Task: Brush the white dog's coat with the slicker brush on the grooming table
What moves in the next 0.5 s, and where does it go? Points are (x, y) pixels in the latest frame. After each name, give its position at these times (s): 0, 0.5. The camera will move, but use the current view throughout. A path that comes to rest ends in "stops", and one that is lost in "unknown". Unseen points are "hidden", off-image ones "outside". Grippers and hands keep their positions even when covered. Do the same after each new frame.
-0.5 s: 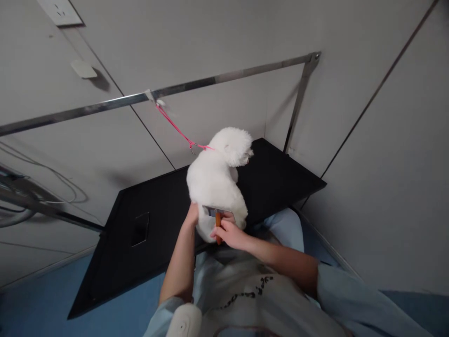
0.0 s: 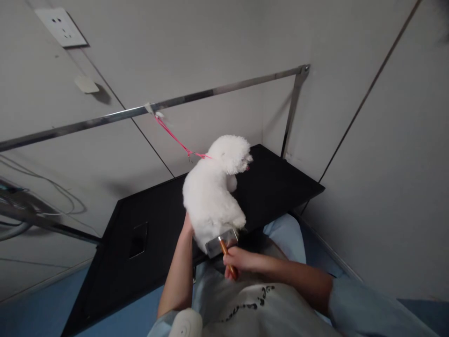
slicker brush with orange handle: (224, 248) (217, 228)

